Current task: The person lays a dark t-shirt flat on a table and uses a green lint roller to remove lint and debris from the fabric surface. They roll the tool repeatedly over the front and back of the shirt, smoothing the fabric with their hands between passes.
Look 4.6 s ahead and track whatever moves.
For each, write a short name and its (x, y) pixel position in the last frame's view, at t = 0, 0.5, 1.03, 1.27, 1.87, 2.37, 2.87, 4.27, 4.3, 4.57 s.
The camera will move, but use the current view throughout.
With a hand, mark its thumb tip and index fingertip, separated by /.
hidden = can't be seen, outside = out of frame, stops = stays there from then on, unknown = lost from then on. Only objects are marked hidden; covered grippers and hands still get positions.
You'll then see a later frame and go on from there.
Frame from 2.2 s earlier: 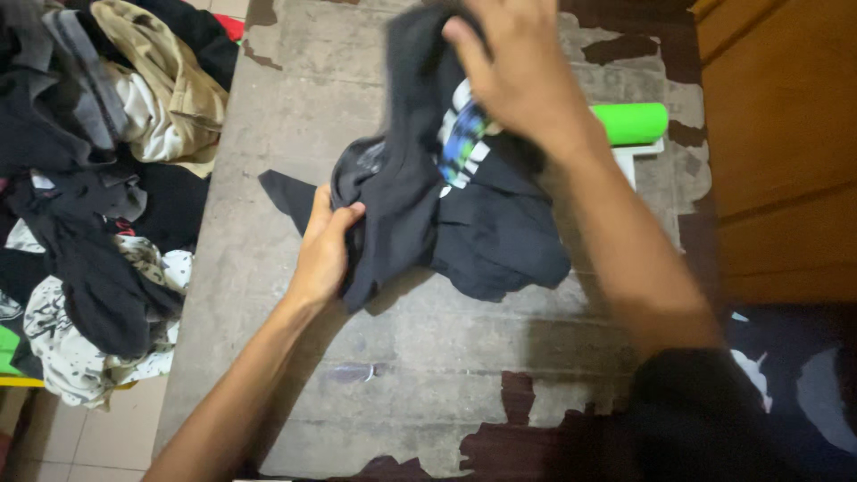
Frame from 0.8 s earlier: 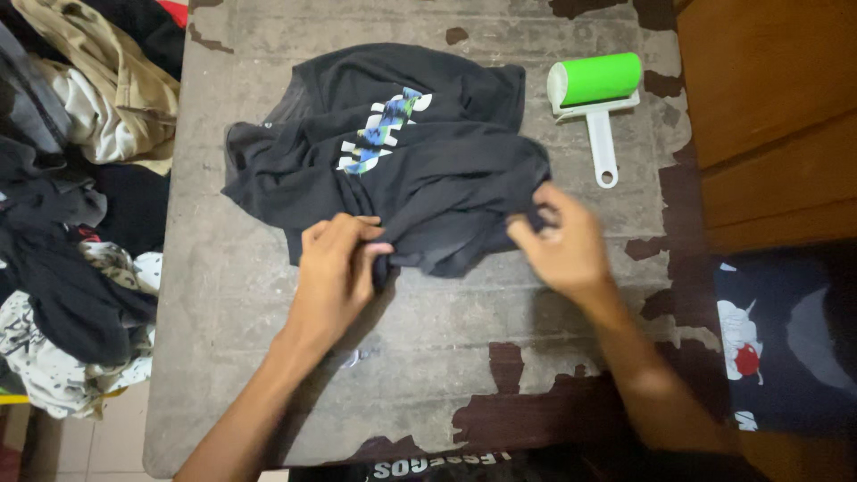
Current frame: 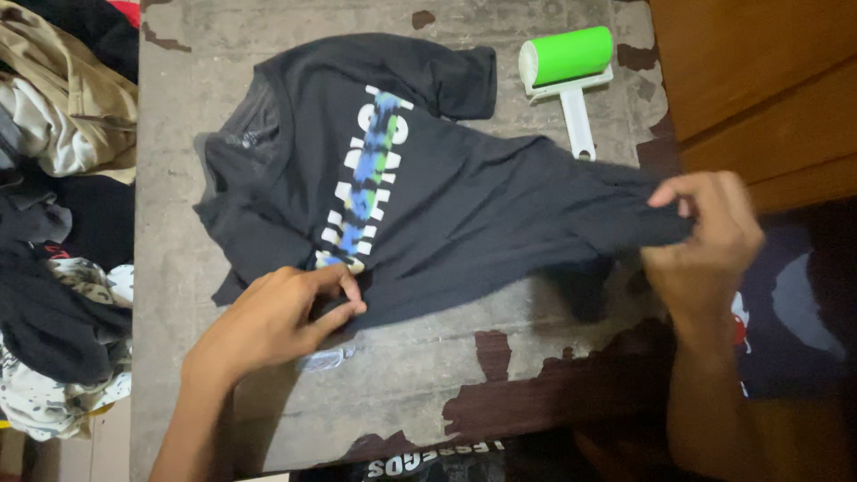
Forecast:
dark t-shirt with CHANGE print: (415, 194) (428, 214) (446, 218) (440, 216) (419, 217) (387, 187) (367, 196) (400, 197) (395, 195) (394, 193)
green lint roller with white handle: (569, 76) (569, 76) (569, 76) (569, 76) (569, 76) (569, 76) (569, 76) (470, 175) (460, 181) (452, 190)
left hand: (356, 308)/(357, 292) (413, 256)/(409, 240) (440, 60)/(437, 25) (431, 65)/(416, 46) (375, 56)/(364, 20) (184, 36)/(181, 21) (175, 50)/(154, 30) (439, 74)/(439, 62) (439, 72)/(439, 60) (434, 31)/(431, 20)
right hand: (656, 221)/(656, 193) (628, 220)/(632, 201) (604, 147)/(623, 136) (579, 125)/(606, 110) (388, 67)/outside outside outside (505, 208)/(504, 166) (496, 215)/(492, 173) (511, 128)/(516, 94)

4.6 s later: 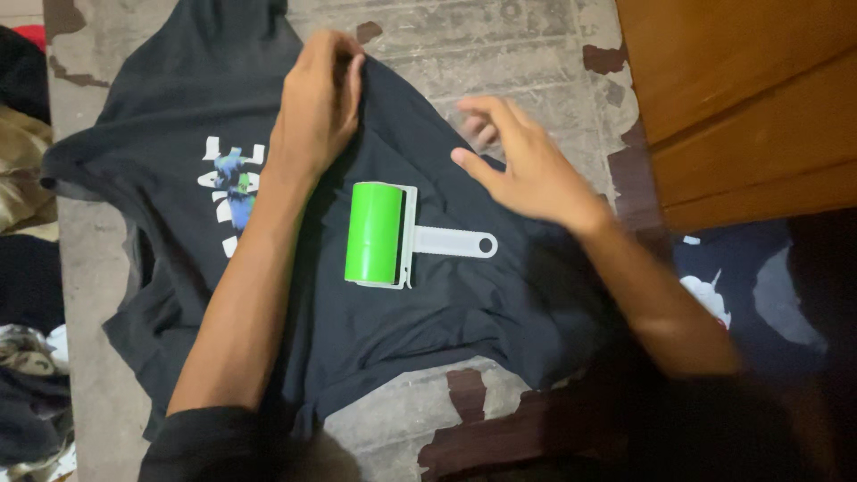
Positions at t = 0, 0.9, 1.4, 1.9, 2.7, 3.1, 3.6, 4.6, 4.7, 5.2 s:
dark t-shirt with CHANGE print: (341, 241) (368, 216) (375, 206) (365, 217) (389, 238) (378, 246) (381, 246) (374, 296) (377, 307) (368, 328)
left hand: (357, 60)/(350, 50) (328, 65)/(324, 36) (326, 69)/(326, 32) (272, 30)/(269, 4) (132, 65)/(108, 55) (141, 87)/(134, 57) (149, 81)/(96, 25) (235, 443)/(163, 431) (225, 458)/(170, 458) outside
right hand: (456, 159)/(457, 120) (632, 70)/(644, 41) (612, 21)/outside outside (255, 11)/outside outside outside (304, 480)/(286, 446) outside outside

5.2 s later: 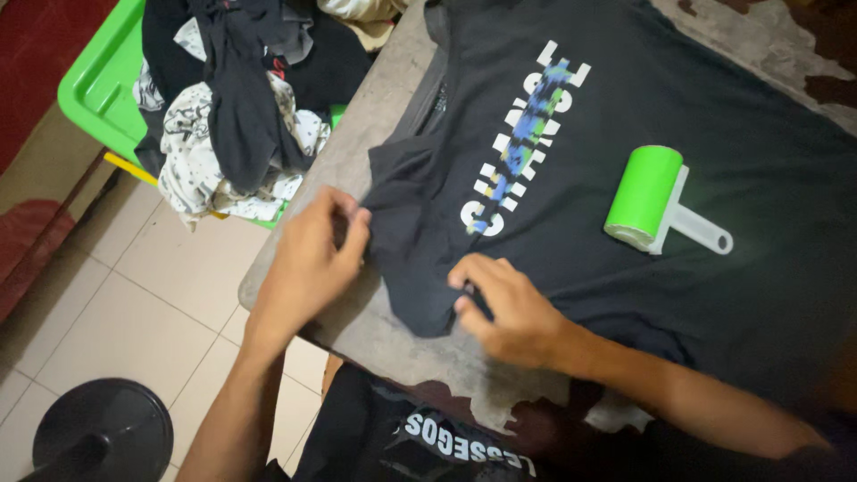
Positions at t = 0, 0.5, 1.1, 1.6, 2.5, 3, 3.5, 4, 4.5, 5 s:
dark t-shirt with CHANGE print: (596, 181) (576, 185) (573, 188) (572, 187) (553, 191) (549, 179) (569, 173) (562, 198) (565, 197) (568, 191)
left hand: (364, 215)/(345, 210) (296, 169)/(285, 147) (312, 245)/(288, 204) (312, 288)/(286, 241) (354, 141)/(329, 142) (335, 131)/(315, 131) (460, 71)/(447, 34) outside outside (643, 24)/(664, 3)
right hand: (457, 302)/(454, 282) (442, 319)/(442, 305) (442, 309)/(447, 301) (451, 311)/(451, 306) (446, 8)/(463, 10) unknown

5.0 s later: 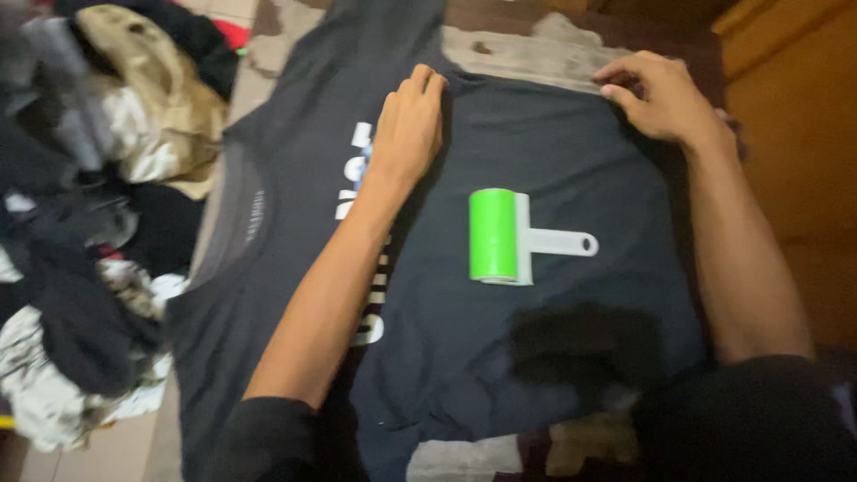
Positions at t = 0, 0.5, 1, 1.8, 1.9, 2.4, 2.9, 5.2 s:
dark t-shirt with CHANGE print: (449, 254) (451, 235) (451, 232) (456, 229) (458, 227) (446, 228) (459, 234) hidden
left hand: (435, 103)/(441, 83) (457, 43)/(450, 38) (491, 68)/(497, 35) (574, 372)/(565, 359) (580, 387)/(569, 362) (599, 382)/(587, 367) (743, 306)/(775, 284) (633, 216)/(639, 196)
right hand: (605, 95)/(600, 75) (753, 106)/(744, 101) (760, 108)/(774, 91) (773, 320)/(775, 334) (792, 318)/(794, 340) (749, 320)/(761, 302) (749, 344)/(781, 344) unknown

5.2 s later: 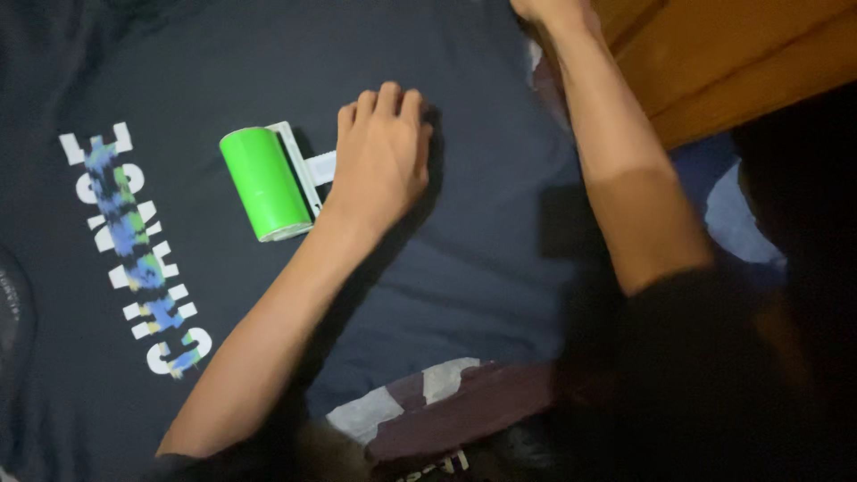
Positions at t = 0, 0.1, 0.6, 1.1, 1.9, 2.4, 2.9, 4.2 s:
dark t-shirt with CHANGE print: hidden hidden hidden (310, 224) (294, 224) (283, 217) stops
green lint roller with white handle: (279, 179) (279, 179) (279, 179) (279, 179) (279, 179) (270, 171) (160, 150) (133, 94)
left hand: (423, 132)/(419, 108) (404, 169)/(397, 137) (362, 185)/(364, 139) (406, 233)/(415, 191) (459, 381)/(461, 362) (247, 221)/(245, 223) (78, 209)/(15, 180) outside

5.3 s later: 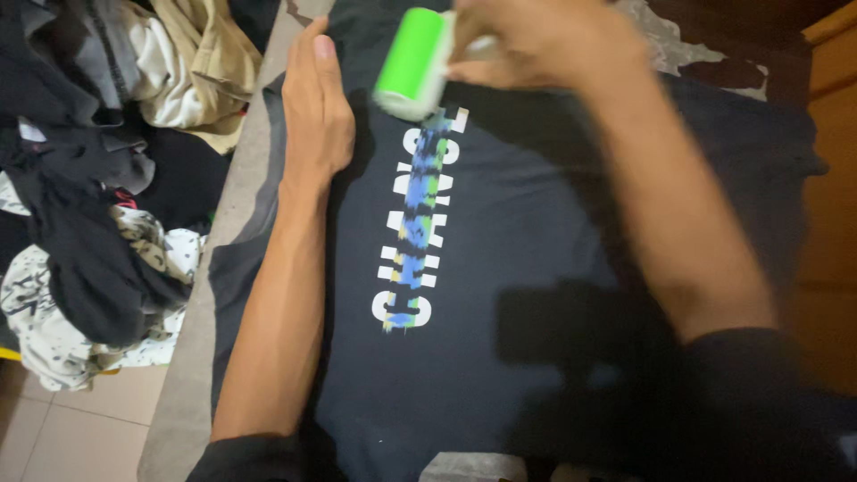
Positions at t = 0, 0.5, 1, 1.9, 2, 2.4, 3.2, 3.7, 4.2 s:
green lint roller with white handle: (423, 63) (441, 108) (426, 62) outside outside outside outside outside outside
left hand: (319, 47)/(326, 23) (339, 52)/(334, 26) (342, 48)/(334, 23) (355, 7)/(344, 5) (356, 3)/(342, 0) (370, 29)/outside (379, 30)/outside (379, 31)/outside (379, 29)/outside
right hand: (456, 78)/(454, 57) (461, 122)/(482, 111) unknown

